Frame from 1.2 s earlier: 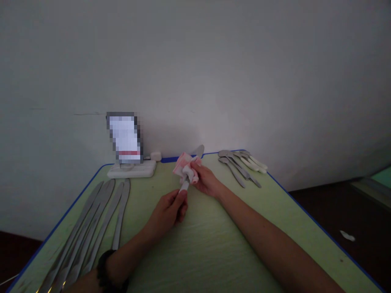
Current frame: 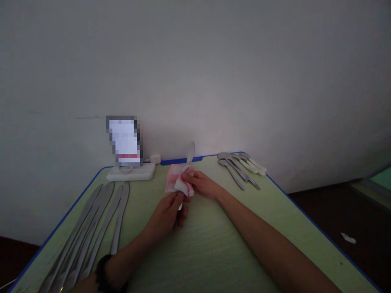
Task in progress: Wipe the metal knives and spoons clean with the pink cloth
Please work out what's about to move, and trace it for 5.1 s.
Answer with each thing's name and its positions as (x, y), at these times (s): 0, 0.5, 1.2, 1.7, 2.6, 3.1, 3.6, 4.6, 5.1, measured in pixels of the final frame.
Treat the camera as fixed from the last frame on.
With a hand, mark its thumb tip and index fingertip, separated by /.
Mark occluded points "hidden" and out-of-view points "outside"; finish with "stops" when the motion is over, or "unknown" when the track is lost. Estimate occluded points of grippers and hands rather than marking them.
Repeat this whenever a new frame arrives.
pink and white cloth: (179, 179) (179, 176) (182, 173) (190, 167) (196, 164) (197, 165) (192, 172) (179, 187) (179, 187)
metal table knife: (185, 178) (183, 176) (187, 181) (189, 183) (192, 183) (193, 184) (193, 181) (188, 188) (199, 176)
left hand: (186, 192)/(187, 201) (181, 187)/(183, 195) (187, 196)/(189, 204) (187, 195)/(186, 208) (188, 197)/(188, 210) (189, 199)/(188, 212) (187, 196)/(188, 210) (187, 194)/(187, 209) (189, 205)/(187, 184)
right hand: (183, 174)/(183, 184) (184, 169)/(181, 176) (187, 167)/(185, 173) (193, 162)/(192, 165) (199, 159)/(196, 167) (201, 159)/(199, 163) unknown

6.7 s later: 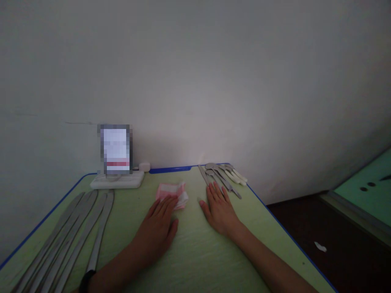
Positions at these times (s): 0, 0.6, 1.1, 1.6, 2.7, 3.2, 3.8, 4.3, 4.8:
pink and white cloth: (172, 195) (172, 195) (172, 195) (154, 195) (171, 190) (175, 189) (176, 191) (175, 182) (179, 181)
metal table knife: (101, 228) (101, 228) (101, 228) (101, 228) (134, 229) (148, 215) (160, 209) (157, 209) (166, 208)
left hand: (176, 218)/(179, 201) (173, 218)/(180, 201) (131, 199)/(129, 202) (95, 218)/(102, 218) (135, 228)/(141, 221) (148, 221)/(147, 221) (162, 201)/(163, 210) (160, 204)/(161, 204) (170, 206)/(171, 214)
right hand: (201, 201)/(207, 187) (198, 203)/(202, 183) (178, 202)/(172, 191) (177, 200)/(171, 193) (187, 188)/(188, 184) (191, 184)/(193, 187) (183, 189)/(180, 186) (181, 190)/(178, 184) (185, 186)/(186, 181)

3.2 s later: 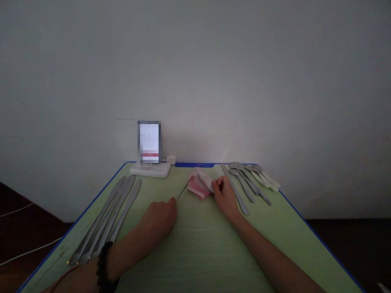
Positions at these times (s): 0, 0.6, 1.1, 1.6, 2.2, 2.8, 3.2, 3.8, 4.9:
pink and white cloth: (200, 183) (199, 187) (201, 179) (204, 178) (203, 179) (203, 180) (201, 185) (208, 177) (203, 183)
metal table knife: (173, 204) (185, 200) (182, 199) (190, 200) (192, 199) (191, 198) (194, 198) (202, 196) (203, 194)
left hand: (174, 209)/(172, 210) (187, 193)/(187, 202) (184, 196)/(186, 197) (194, 199)/(195, 208) (195, 199)/(193, 214) (194, 199)/(192, 214) (196, 204)/(195, 217) (198, 207)/(201, 214) (200, 215)/(195, 228)
right hand: (214, 182)/(216, 184) (206, 185)/(203, 182) (205, 187)/(201, 179) (209, 183)/(209, 178) (208, 182)/(209, 178) (213, 177)/(206, 177) (208, 184)/(204, 186) (212, 174)/(210, 178) (202, 181)/(199, 183)

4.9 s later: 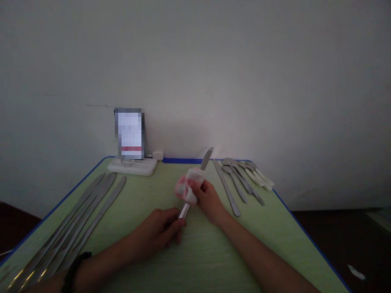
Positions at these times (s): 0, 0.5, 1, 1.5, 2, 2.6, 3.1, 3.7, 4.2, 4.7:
pink and white cloth: (189, 186) (184, 192) (183, 192) (181, 193) (182, 192) (185, 182) (186, 184) (186, 190) stops
metal table knife: (190, 196) (187, 189) (191, 186) (188, 187) (184, 193) (185, 193) (186, 197) (187, 198) stops
left hand: (185, 221)/(179, 236) (184, 214)/(180, 228) (184, 208)/(184, 222) (184, 216)/(180, 229) (184, 216)/(183, 224) (182, 213)/(187, 213) (182, 221)/(187, 218) (181, 227)/(185, 227) (181, 231)/(185, 231) (179, 233)/(182, 232)
right hand: (189, 181)/(186, 183) (181, 188)/(180, 184) (180, 193)/(181, 189) (180, 191)/(178, 190) (184, 187)/(182, 192) (192, 183)/(189, 181) (200, 175)/(191, 177) (196, 180)/(193, 188) (192, 180)/(187, 183) (191, 181)/(188, 187)

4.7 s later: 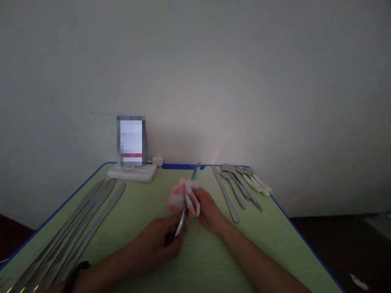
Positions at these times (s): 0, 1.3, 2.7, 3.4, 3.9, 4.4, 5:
left hand: (178, 239)/(181, 239) (178, 240)/(180, 241) (183, 239)/(181, 243) (185, 260)/(198, 223) (184, 257)/(198, 221) (181, 250)/(198, 222) (178, 247)/(198, 220)
right hand: (190, 187)/(187, 193) (196, 184)/(193, 189) (191, 186)/(187, 188) (191, 185)/(188, 183) (191, 185)/(189, 184) (194, 183)/(192, 183) (195, 188)/(193, 191)

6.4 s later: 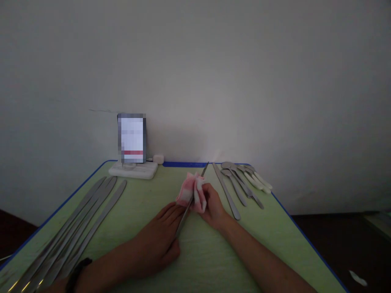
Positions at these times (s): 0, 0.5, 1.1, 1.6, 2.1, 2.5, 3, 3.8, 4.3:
pink and white cloth: (191, 192) (198, 189) (193, 192) (193, 192) (192, 190) (192, 190) (192, 191) (187, 192) (198, 184)
left hand: (173, 239)/(193, 208) (174, 236)/(194, 209) (182, 239)/(195, 211) (182, 239)/(196, 210) (174, 238)/(194, 209) (179, 238)/(195, 210) (180, 238)/(195, 209) (182, 239)/(197, 211) (175, 234)/(193, 215)
right hand: (199, 185)/(196, 188) (205, 180)/(200, 181) (199, 185)/(195, 187) (200, 183)/(197, 186) (203, 179)/(197, 182) (204, 176)/(195, 181) (202, 177)/(194, 180) (193, 182)/(189, 187) (209, 173)/(201, 173)

